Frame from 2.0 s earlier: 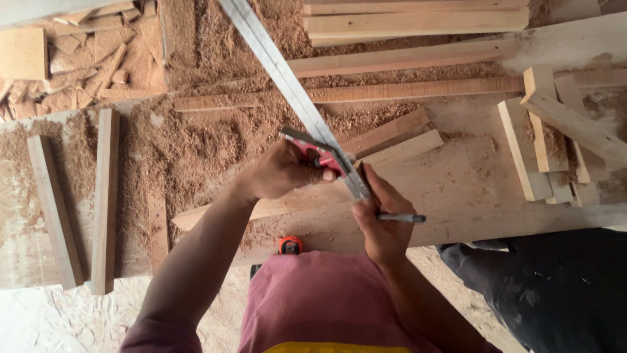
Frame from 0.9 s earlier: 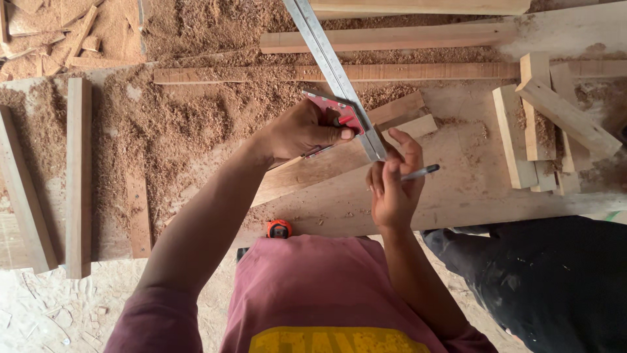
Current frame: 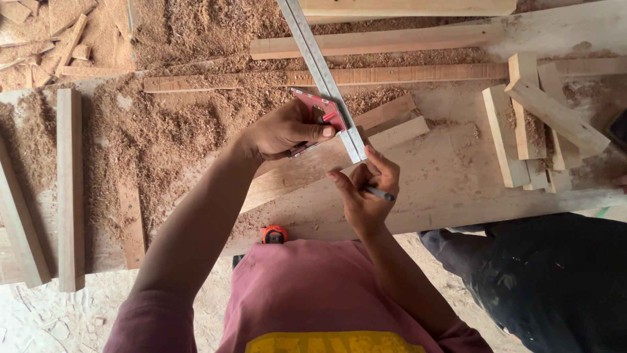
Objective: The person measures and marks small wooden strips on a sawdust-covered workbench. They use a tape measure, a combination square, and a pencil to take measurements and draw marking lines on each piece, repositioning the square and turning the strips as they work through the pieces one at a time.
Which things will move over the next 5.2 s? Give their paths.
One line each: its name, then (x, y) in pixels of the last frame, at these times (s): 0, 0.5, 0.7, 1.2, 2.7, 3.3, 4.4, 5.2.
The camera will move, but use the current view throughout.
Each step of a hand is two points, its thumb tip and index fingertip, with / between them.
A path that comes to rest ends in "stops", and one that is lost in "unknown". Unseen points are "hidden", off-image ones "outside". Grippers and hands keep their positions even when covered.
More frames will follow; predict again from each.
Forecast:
combination square with red head: (323, 78) (324, 80) (324, 82) (324, 80) (233, 170) (261, 144) (325, 77) (334, 73)
gray and black marking pen: (379, 193) (381, 193) (377, 197) (383, 182) (402, 149) (397, 154) (391, 167) (394, 165)
long pale wooden strip: (269, 186) (269, 186) (269, 186) (269, 186) (275, 188) (300, 191) (321, 192) (309, 186)
left hand: (334, 134)/(338, 134) (334, 138)/(339, 136) (333, 138)/(339, 137) (334, 140)/(339, 136) (268, 202)/(267, 203) (275, 188)/(287, 190) (343, 130)/(338, 134) (348, 134)/(347, 131)
right hand: (332, 173)/(369, 151) (333, 177)/(388, 153) (331, 176)/(375, 153) (333, 178)/(373, 136) (362, 161)/(377, 130) (375, 160)/(370, 124) (396, 151)/(378, 153) (393, 151)/(368, 135)

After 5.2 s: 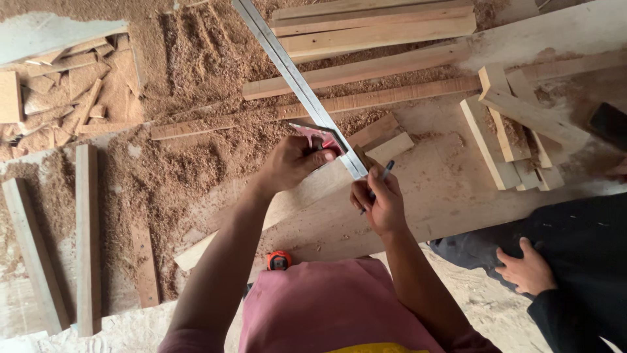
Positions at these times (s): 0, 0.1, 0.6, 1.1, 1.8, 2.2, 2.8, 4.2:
combination square with red head: (312, 106) (312, 106) (306, 120) (314, 120) (328, 114) (209, 193) (189, 299) (101, 212)
gray and black marking pen: (379, 181) (380, 183) (373, 194) (376, 186) (382, 185) (434, 193) (378, 149) (345, 200)
long pale wooden strip: (281, 206) (282, 207) (282, 214) (283, 215) (289, 213) (317, 218) (302, 217) (276, 212)
left hand: (331, 158)/(331, 155) (333, 160)/(334, 158) (329, 169)/(328, 167) (336, 168)/(326, 175) (344, 159)/(336, 162) (243, 194)/(252, 197) (204, 271)/(220, 269) (169, 187)/(175, 171)
right hand: (376, 168)/(352, 156) (377, 168)/(351, 155) (374, 178)/(342, 161) (373, 167)/(352, 174) (377, 169)/(361, 156) (409, 190)/(412, 190) (359, 161)/(380, 137) (292, 237)/(299, 229)

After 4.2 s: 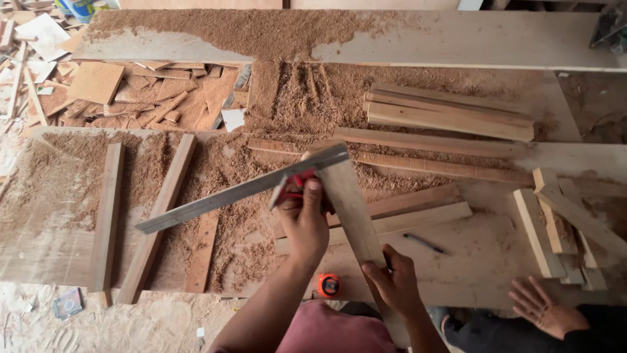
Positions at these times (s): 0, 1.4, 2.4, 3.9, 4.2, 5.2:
combination square with red head: (257, 185) (325, 210) (313, 225) (335, 255) (338, 252) (328, 245)
long pale wooden strip: (361, 235) (438, 246) (429, 247) (445, 261) (452, 258) (444, 244)
left hand: (316, 182)/(319, 172) (387, 202)/(394, 205) (370, 209)/(376, 209) (414, 246)/(399, 216) (419, 238)/(403, 210) (396, 228)/(391, 215)
right hand: (368, 262)/(370, 259) (410, 200)/(426, 149) (385, 229)/(411, 157) (445, 233)/(466, 191) (447, 226)/(467, 176) (440, 187)/(410, 174)

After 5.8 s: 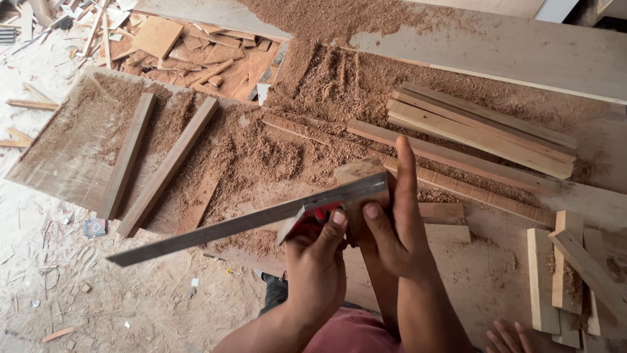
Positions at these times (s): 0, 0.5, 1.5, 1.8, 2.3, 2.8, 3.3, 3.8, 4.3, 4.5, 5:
combination square with red head: (266, 217) (255, 217) (220, 234) (239, 256) (203, 188) (195, 193) (226, 203) (238, 199) (303, 214) (286, 217) (218, 194)
long pale wooden strip: (375, 255) (364, 249) (360, 240) (314, 223) (285, 197) (324, 228) (330, 253) (317, 231) stops
left hand: (338, 214)/(346, 210) (324, 205)/(330, 200) (295, 268)/(308, 220) (315, 272)/(307, 272) (272, 202)/(271, 199) (237, 205)/(240, 202) (251, 223)/(256, 219) (263, 226)/(269, 224) (298, 262)/(306, 260) (297, 246)/(304, 245) (221, 198)/(227, 204)
right hand: (371, 202)/(402, 144) (351, 192)/(377, 156) (314, 189)/(340, 131) (267, 153)/(270, 118) (303, 233)/(326, 202) (344, 277)/(354, 248) (360, 261)/(348, 237) (359, 241)/(350, 211) (295, 269)/(309, 250) (298, 263)/(306, 246) (320, 256)/(334, 251)

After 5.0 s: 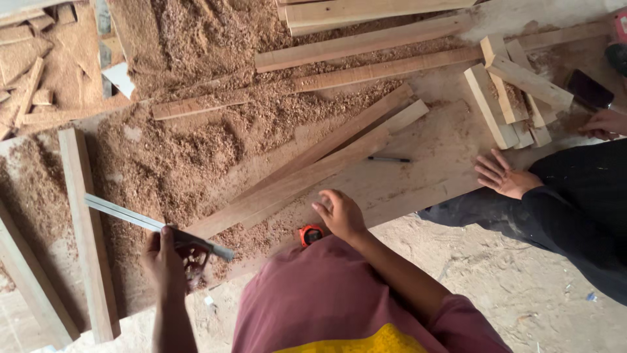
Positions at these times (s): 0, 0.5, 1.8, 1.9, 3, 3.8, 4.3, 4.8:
combination square with red head: (165, 229) (147, 229) (145, 240) stops
orange tape measure: (312, 234) (312, 234) (312, 234) (312, 234) (345, 231) (354, 241) (242, 255) (210, 240)
left hand: (169, 228)/(180, 228) (159, 220)/(133, 224) (237, 230)/(212, 202) (243, 229)/(212, 203) (358, 242)/(331, 210) (362, 246)/(346, 218) (256, 247)/(254, 246) (224, 233)/(219, 243)
right hand: (311, 208)/(319, 195) (352, 164)/(382, 148) (377, 140)/(394, 128) (362, 165)/(378, 156) (349, 220)/(342, 221) (353, 227)/(352, 230) (414, 129)/(414, 129) (380, 131)/(387, 130)

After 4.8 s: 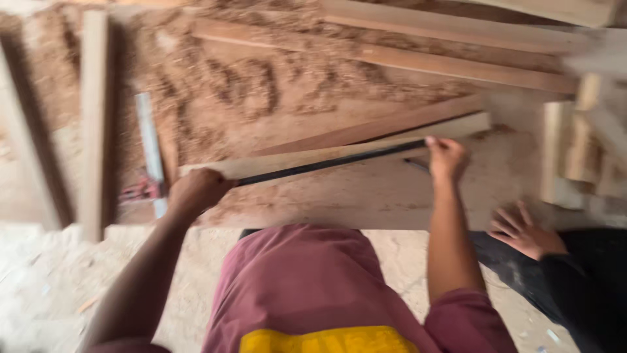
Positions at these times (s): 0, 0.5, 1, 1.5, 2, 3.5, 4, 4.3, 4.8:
gray and black marking pen: (417, 163) (417, 163) (417, 163) (417, 163) (417, 163) (416, 178) (382, 130) (408, 122) (414, 122)
long pale wooden strip: (304, 160) (318, 158) (314, 158) (375, 144) (381, 136) (374, 144) stops
orange tape measure: (216, 184) (188, 179) (188, 185) (239, 187) (246, 180) (261, 194) (268, 190) (263, 189) (261, 189)
left hand: (231, 182)/(223, 189) (201, 177)/(185, 184) (204, 180)/(187, 187) (250, 184)/(239, 174) (266, 177)/(256, 156) (266, 187)/(259, 190) (263, 182)/(263, 185) (268, 180)/(264, 183) (267, 171)/(263, 191)
right hand: (427, 134)/(435, 135) (440, 138)/(444, 138) (451, 136)/(451, 137) (499, 111)/(493, 105) (505, 95)/(513, 97) (419, 182)/(425, 173) (375, 142)/(384, 124) (391, 131)/(411, 109) (392, 132)/(417, 107)

